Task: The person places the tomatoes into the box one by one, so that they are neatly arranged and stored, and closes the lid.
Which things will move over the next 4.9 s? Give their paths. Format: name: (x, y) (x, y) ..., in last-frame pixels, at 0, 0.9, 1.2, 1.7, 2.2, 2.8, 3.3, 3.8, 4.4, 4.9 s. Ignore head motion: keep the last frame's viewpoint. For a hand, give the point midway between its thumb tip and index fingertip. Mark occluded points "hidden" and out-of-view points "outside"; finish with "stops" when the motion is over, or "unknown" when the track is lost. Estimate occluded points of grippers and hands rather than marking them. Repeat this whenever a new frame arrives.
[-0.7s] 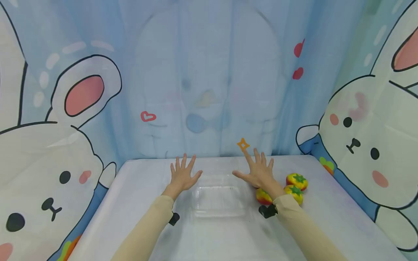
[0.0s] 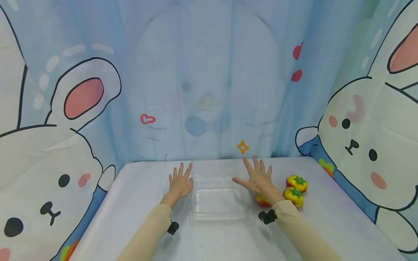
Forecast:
yellow-red tomato: hidden (256, 181) (256, 181) (256, 181) (259, 183) (258, 182) (259, 181) (255, 172) (230, 171) (215, 178)
left hand: (204, 170) (203, 176) (205, 178) (206, 179) stops
right hand: (250, 166) (255, 171) (259, 171) (265, 174) (269, 180) (269, 180) (270, 178) (266, 170) (242, 170) (226, 176)

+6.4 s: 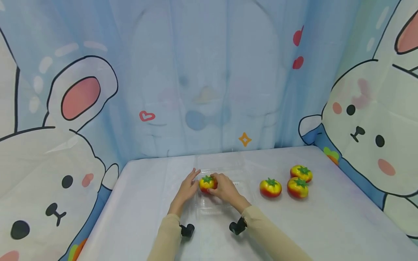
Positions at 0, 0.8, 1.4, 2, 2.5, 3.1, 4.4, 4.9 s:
yellow-red tomato: (270, 188) (270, 188) (270, 188) (270, 188) (270, 188) (269, 188) (261, 174) (232, 176)
right hand: (221, 182) (221, 181) (230, 173) (267, 168) (278, 176) (277, 181) (272, 169) (242, 172)

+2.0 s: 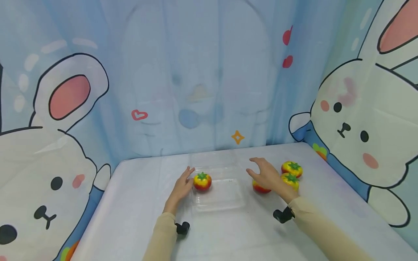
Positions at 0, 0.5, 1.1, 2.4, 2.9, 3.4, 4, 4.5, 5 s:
yellow-red tomato: (261, 186) (261, 186) (261, 184) (253, 170) (225, 173) (211, 183) (208, 191) (207, 194) (206, 196)
right hand: (259, 164) (270, 172) (269, 177) (264, 166) (235, 169) (221, 179) (218, 187) (217, 191) (216, 192)

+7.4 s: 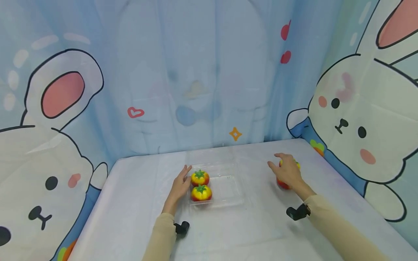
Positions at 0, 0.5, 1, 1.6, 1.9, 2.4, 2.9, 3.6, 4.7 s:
yellow-red tomato: (284, 182) (285, 180) (286, 180) (285, 179) (279, 175) (266, 169) (251, 167) (232, 169) (224, 178)
right hand: (282, 158) (294, 166) (295, 170) (293, 173) (288, 168) (275, 163) (260, 163) (241, 165) (233, 175)

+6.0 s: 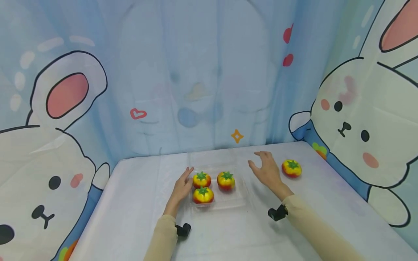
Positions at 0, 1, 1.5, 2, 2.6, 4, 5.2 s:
yellow-red tomato: (291, 169) (292, 168) (289, 169) (282, 171) (260, 169) (232, 184) (228, 191)
right hand: (262, 157) (304, 164) (301, 166) (293, 167) (272, 165) (243, 181) (240, 188)

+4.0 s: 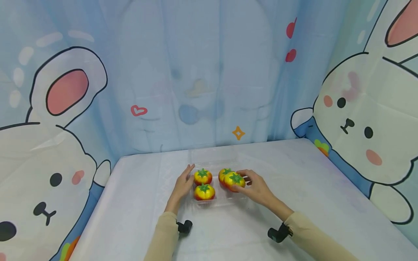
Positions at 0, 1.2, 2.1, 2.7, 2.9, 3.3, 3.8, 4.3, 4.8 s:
yellow-red tomato: (234, 181) (230, 188) (227, 189) (225, 189) stops
right hand: (245, 179) (241, 185) (240, 187) (238, 186) (236, 186) (234, 187) (235, 186) (234, 185) (236, 182)

